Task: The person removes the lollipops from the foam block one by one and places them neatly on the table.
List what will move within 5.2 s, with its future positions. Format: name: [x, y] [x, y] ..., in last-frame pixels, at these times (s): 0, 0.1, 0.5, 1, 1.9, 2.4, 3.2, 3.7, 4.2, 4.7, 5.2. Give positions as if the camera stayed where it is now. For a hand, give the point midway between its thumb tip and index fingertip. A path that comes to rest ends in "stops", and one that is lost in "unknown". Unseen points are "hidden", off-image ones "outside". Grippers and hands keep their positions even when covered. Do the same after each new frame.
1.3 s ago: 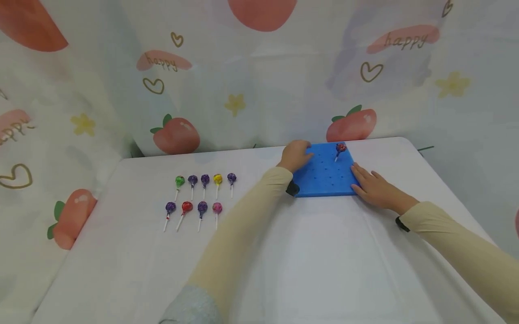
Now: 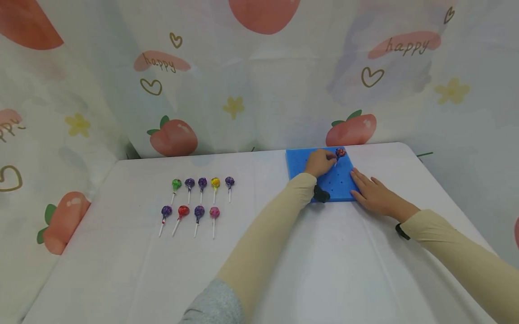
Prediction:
purple lollipop: [340, 153] [340, 153] [340, 154] [336, 153] [331, 145] [317, 146] [277, 161] [251, 174] [237, 190] [231, 201] [229, 209]
left hand: [344, 158] [344, 158] [346, 159] [345, 157] [339, 150] [327, 154] [286, 169] [261, 183] [248, 198] [242, 209] [240, 216]

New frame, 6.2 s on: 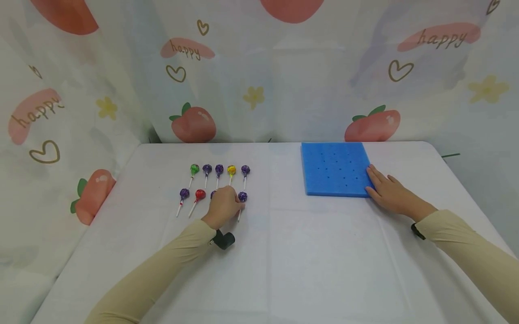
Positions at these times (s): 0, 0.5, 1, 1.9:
left hand: [252, 207] [253, 208] [253, 207] [245, 189]

